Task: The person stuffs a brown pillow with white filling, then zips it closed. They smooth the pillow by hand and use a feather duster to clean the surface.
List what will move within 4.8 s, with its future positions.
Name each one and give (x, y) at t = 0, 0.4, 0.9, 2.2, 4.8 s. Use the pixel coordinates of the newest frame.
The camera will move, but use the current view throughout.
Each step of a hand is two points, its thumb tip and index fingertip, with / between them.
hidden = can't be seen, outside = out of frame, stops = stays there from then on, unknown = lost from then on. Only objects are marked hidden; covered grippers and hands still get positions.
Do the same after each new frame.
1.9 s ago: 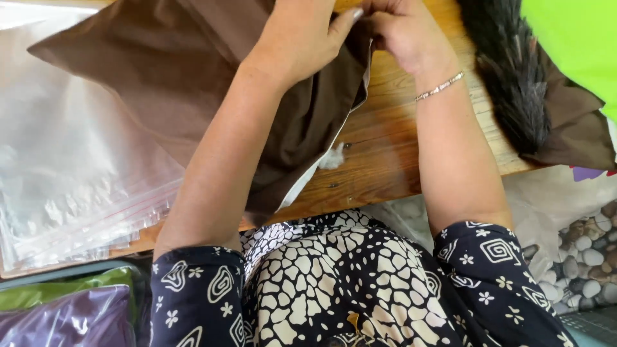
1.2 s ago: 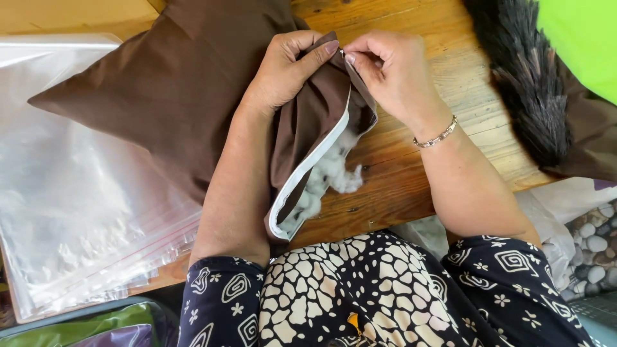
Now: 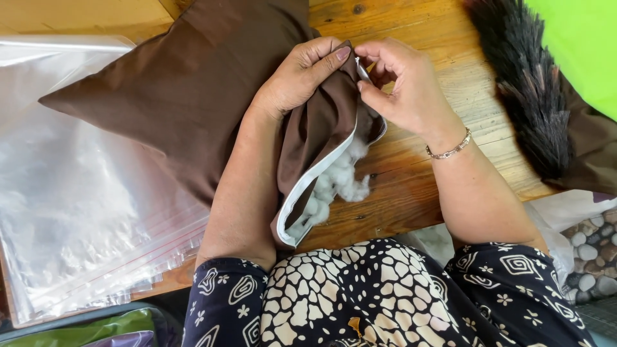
brown pillow: (220, 101) (218, 103) (220, 104) (248, 122) (226, 128)
left hand: (346, 51)/(332, 71) (348, 52)/(330, 72) (351, 58)/(335, 75) (377, 176)/(383, 162) unknown
right hand: (360, 82)/(354, 55) (358, 61)/(354, 51) (366, 62)/(360, 63) (381, 38)/(388, 57) (386, 55)/(387, 70)

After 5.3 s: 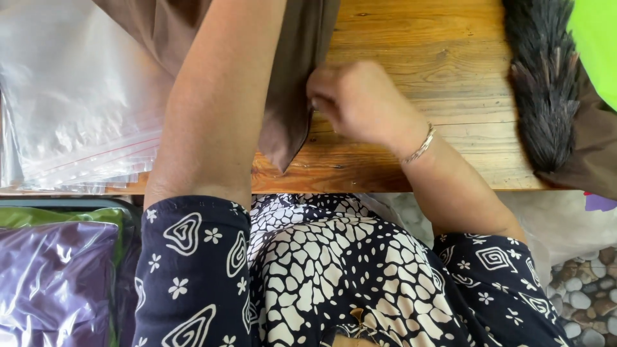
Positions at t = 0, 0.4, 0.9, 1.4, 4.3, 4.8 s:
brown pillow: (198, 29) (227, 40) (243, 45) (256, 54) (267, 69) (319, 60)
right hand: (325, 93)/(322, 93) (347, 56)/(347, 63) (332, 68)/(336, 74) (370, 33)/(370, 33) (293, 93)/(321, 12) (428, 31)/(402, 4)

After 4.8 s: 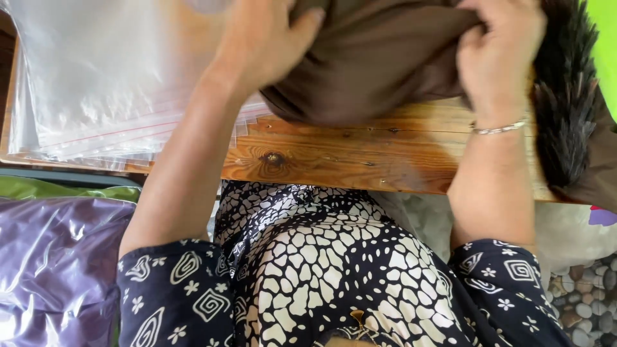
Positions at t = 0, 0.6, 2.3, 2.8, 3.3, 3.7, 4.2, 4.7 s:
brown pillow: (371, 53) (417, 122) (382, 124) (380, 105) (403, 95) (372, 77) (393, 89) (351, 96)
left hand: (317, 14)/(292, 13) (439, 38)/outside (373, 109)/(381, 85) (370, 70)/(348, 19) (351, 54)/(334, 37) (379, 79)/(373, 31) (376, 145)/(371, 108) (364, 55)/(361, 11)
right hand: (478, 37)/(457, 9) (475, 50)/(495, 21) (351, 29)/(366, 12) (403, 25)/outside outside (422, 110)/(431, 65) (510, 30)/(557, 6) (377, 95)/(380, 84)

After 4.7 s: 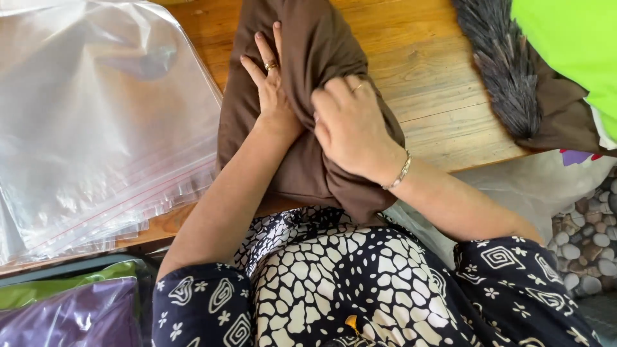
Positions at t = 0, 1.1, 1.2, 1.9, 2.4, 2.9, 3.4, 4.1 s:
brown pillow: (308, 116) (339, 106) (341, 104) (370, 111) (317, 124) (335, 120) (341, 108) (339, 115)
left hand: (310, 74)/(295, 35) (302, 80)/(263, 62) (283, 75)/(246, 45) (335, 164)/(301, 159) (301, 56)/(300, 20) (314, 69)/(298, 49) (299, 59)/(301, 27) (315, 65)/(295, 54)
right hand: (330, 110)/(330, 99) (441, 11)/outside (436, 56)/(464, 29) (406, 27)/outside (313, 82)/(326, 83) (334, 17)/(348, 12) outside (342, 18)/(347, 19)

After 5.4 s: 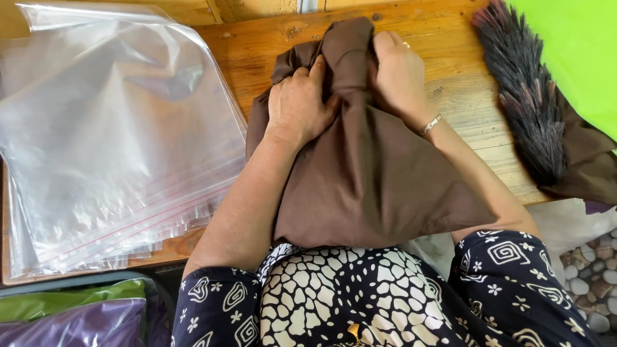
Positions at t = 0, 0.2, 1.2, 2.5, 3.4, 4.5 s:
brown pillow: (357, 149) (351, 157) (358, 145) (323, 143) (407, 118) (363, 140)
left hand: (334, 101)/(321, 59) (332, 96)/(318, 97) (342, 87)/(320, 54) (300, 73)/(286, 72) (320, 100)/(293, 104) (338, 89)/(311, 48)
right hand: (376, 57)/(379, 56) (339, 78)/(348, 87) (391, 48)/(393, 48) (340, 89)/(343, 90) (494, 18)/(520, 1) unknown

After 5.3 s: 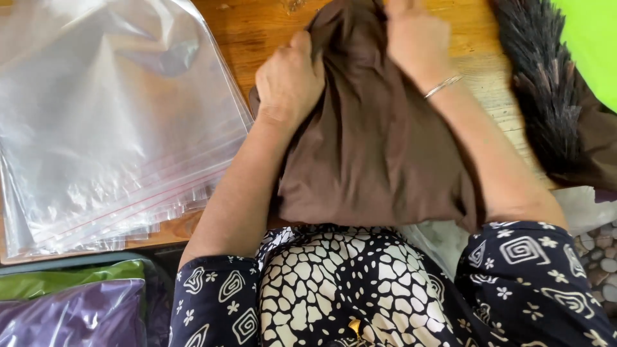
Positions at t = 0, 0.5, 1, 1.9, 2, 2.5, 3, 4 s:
brown pillow: (366, 125) (398, 119) (376, 124) (362, 122) (355, 117) (354, 125) (344, 133) (337, 140)
left hand: (317, 57)/(305, 55) (330, 66)/(303, 68) (384, 106)/(369, 44) (345, 92)/(344, 68) (328, 81)/(307, 41) (315, 88)/(314, 69) (310, 86)/(304, 71) (285, 53)/(284, 59)
right hand: (396, 31)/(395, 28) (483, 96)/(500, 50) unknown

